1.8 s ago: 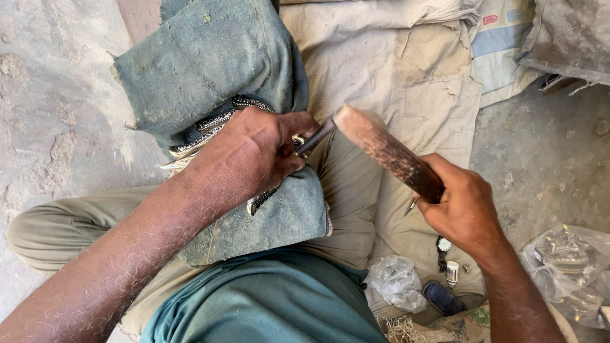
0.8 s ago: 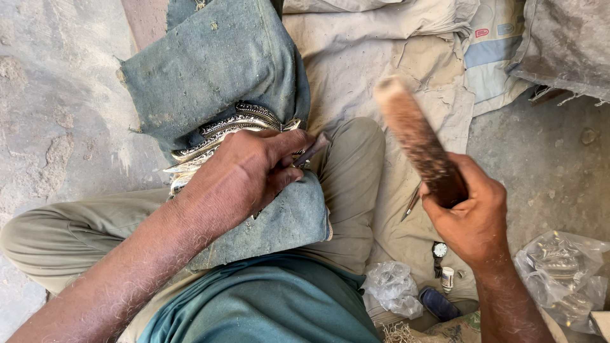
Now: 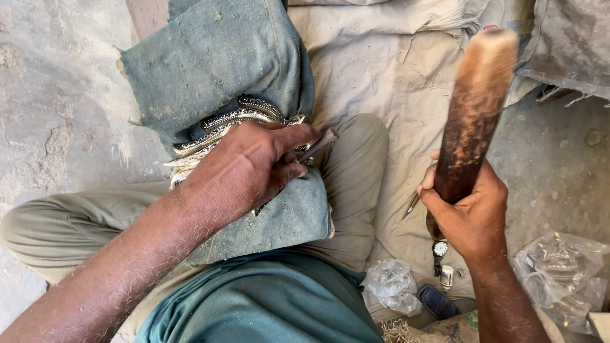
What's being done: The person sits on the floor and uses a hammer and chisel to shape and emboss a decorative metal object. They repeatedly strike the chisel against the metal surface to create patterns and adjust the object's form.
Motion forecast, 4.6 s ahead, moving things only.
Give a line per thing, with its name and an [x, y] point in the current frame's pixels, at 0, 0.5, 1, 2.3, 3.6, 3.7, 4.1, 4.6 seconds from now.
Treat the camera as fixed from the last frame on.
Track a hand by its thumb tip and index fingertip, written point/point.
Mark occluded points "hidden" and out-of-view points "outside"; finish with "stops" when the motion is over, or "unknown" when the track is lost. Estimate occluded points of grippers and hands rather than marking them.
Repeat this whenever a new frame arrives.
wooden mallet stick: [471, 122] [444, 137] [398, 160] [432, 163] [403, 188] [468, 179] [407, 184] [423, 203]
small steel chisel: [315, 148] [316, 149] [318, 153] [315, 161] [320, 174] [319, 174] [321, 175] [311, 156]
left hand: [302, 175]/[311, 140] [304, 175]/[316, 138] [304, 177]/[320, 141] [303, 181]/[317, 153] [304, 193]/[332, 164] [306, 192]/[333, 162] [302, 196]/[336, 164] [296, 186]/[312, 149]
right hand: [421, 186]/[428, 162] [416, 196]/[419, 179] [419, 199]/[423, 181] [419, 210]/[427, 183] [413, 224]/[423, 200] [417, 218]/[432, 196] [416, 223]/[425, 208] [386, 230]/[397, 213]

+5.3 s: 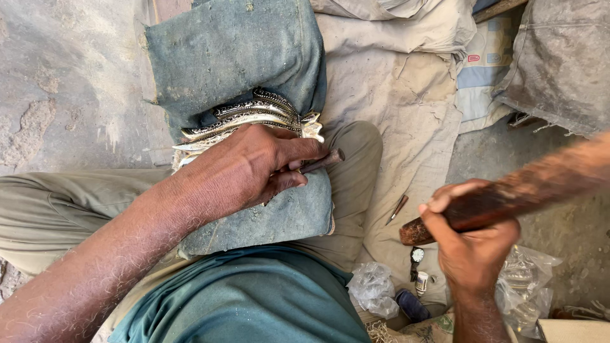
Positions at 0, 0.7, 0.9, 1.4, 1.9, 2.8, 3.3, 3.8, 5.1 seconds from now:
wooden mallet stick: [510, 193] [402, 186] [404, 196] [505, 200] [427, 154] [523, 138] [394, 177] [508, 127] [408, 178]
small steel chisel: [319, 163] [319, 171] [319, 174] [308, 168] [298, 161] [304, 165] [302, 165] [299, 163] [297, 171]
left hand: [306, 183]/[327, 153] [306, 192]/[331, 161] [305, 192]/[330, 165] [296, 191]/[316, 160] [292, 186]/[308, 149] [294, 186]/[311, 153] [292, 186]/[309, 153] [288, 188]/[299, 155] [282, 197]/[309, 160]
right hand: [425, 210]/[438, 196] [416, 225]/[422, 203] [416, 228]/[424, 209] [417, 226]/[429, 213] [440, 197]/[448, 176] [434, 190]/[443, 173] [427, 210]/[433, 185] [434, 196]/[447, 177] [442, 211]/[445, 186]

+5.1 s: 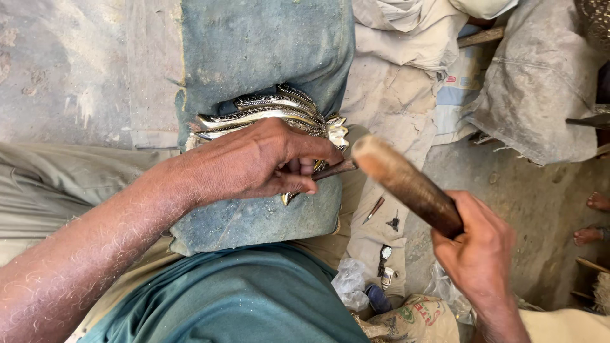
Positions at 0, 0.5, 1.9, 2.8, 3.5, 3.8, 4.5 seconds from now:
wooden mallet stick: [408, 187] [543, 177] [596, 176] [451, 154] [420, 154] [433, 147] [385, 165]
small steel chisel: [332, 171] [338, 173] [334, 173] [281, 131] [312, 145] stops
left hand: [315, 194]/[343, 162] [319, 199]/[347, 162] [320, 196]/[335, 167] [284, 162]/[279, 133] [305, 170]/[316, 141] [303, 172]/[312, 142] [303, 171]/[316, 139]
right hand: [435, 218]/[441, 197] [450, 215]/[465, 199] [478, 224]/[487, 204] [358, 209]/[371, 191] [424, 191]/[437, 170] [423, 197]/[428, 172] [423, 194]/[431, 168]

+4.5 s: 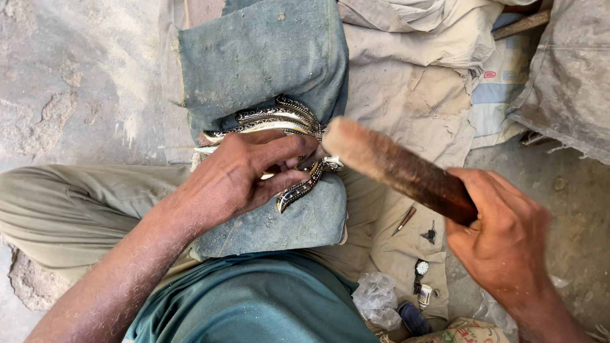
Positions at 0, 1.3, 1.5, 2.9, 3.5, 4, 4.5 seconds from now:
wooden mallet stick: [402, 171] [403, 175] [428, 170] [461, 226] [409, 240] [471, 230] [472, 233]
small steel chisel: [311, 159] [311, 159] [306, 162] [354, 165] [355, 186] [364, 165] [368, 169]
left hand: [306, 182]/[319, 149] [301, 179]/[313, 152] [296, 183]/[306, 157] [335, 184]/[372, 159] [336, 196]/[374, 185] [341, 184]/[378, 160] [340, 189]/[377, 166]
right hand: [448, 203]/[455, 173] [438, 195]/[444, 175] [439, 208]/[448, 188] [393, 262]/[409, 234] [381, 267]/[393, 259] [408, 258]/[425, 245] [404, 259]/[418, 242]

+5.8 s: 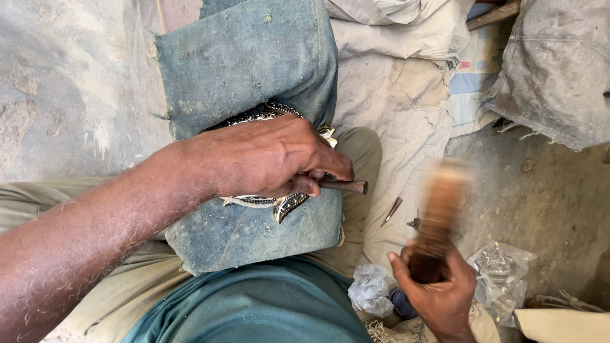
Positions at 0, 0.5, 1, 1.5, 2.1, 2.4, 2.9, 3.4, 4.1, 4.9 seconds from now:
wooden mallet stick: [437, 224] [474, 239] [392, 222] [495, 195] [464, 190] [401, 192] [460, 187] [483, 175] [484, 137] [365, 227]
small steel chisel: [340, 185] [343, 178] [334, 177] [348, 163] [350, 168] [348, 166] [347, 153] [347, 150] [348, 139] [157, 137]
left hand: [322, 197]/[347, 180] [324, 193]/[360, 174] [323, 197]/[352, 173] [332, 184]/[354, 152] [335, 188]/[357, 159] [332, 188]/[358, 158] [333, 176]/[355, 144] [337, 176]/[354, 145] [335, 163]/[347, 131] [176, 153]/[170, 138]
right hand: [397, 257]/[410, 248] [391, 256]/[402, 253] [373, 253]/[386, 245] [410, 229]/[429, 208] [409, 228]/[420, 206] [402, 228]/[414, 209] [403, 224]/[420, 204] [419, 210]/[438, 189] [433, 194]/[446, 171] [351, 237]/[366, 199]

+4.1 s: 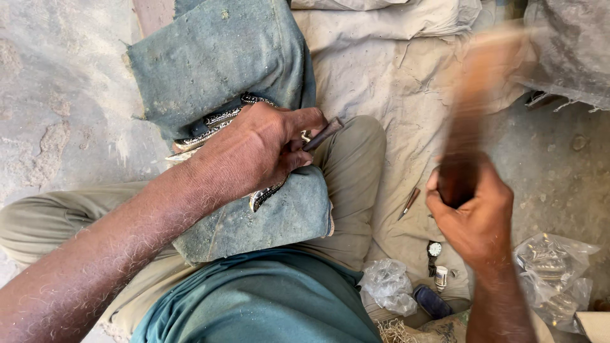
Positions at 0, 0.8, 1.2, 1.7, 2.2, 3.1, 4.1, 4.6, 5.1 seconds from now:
wooden mallet stick: [475, 119] [369, 227] [340, 270] [340, 270] [340, 270] [340, 270] [340, 270] [348, 275] [359, 279]
small steel chisel: [321, 136] [134, 150] [166, 180] [171, 165] [191, 197] hidden [190, 227] [181, 200] [166, 165]
engraved brass lotus ornament: [242, 148] [242, 148] [249, 155] [266, 150] [275, 142] [263, 149] [258, 168] [253, 170] [262, 161]
left hand: [311, 161]/[319, 128] [153, 164]/[148, 150] [178, 184]/[174, 174] [189, 165]/[181, 159] [206, 206]/[191, 175] [271, 244]/[271, 217] [192, 242]/[187, 215] [179, 219]/[188, 190] [184, 178]/[184, 158]
right hand: [433, 187]/[443, 160] [358, 238]/[373, 198] [333, 185]/[336, 156] [323, 164]/[340, 135] [321, 180]/[330, 144] [255, 166]/[261, 102] [253, 142]/[249, 135] [349, 218]/[351, 193] [354, 248]/[358, 206]

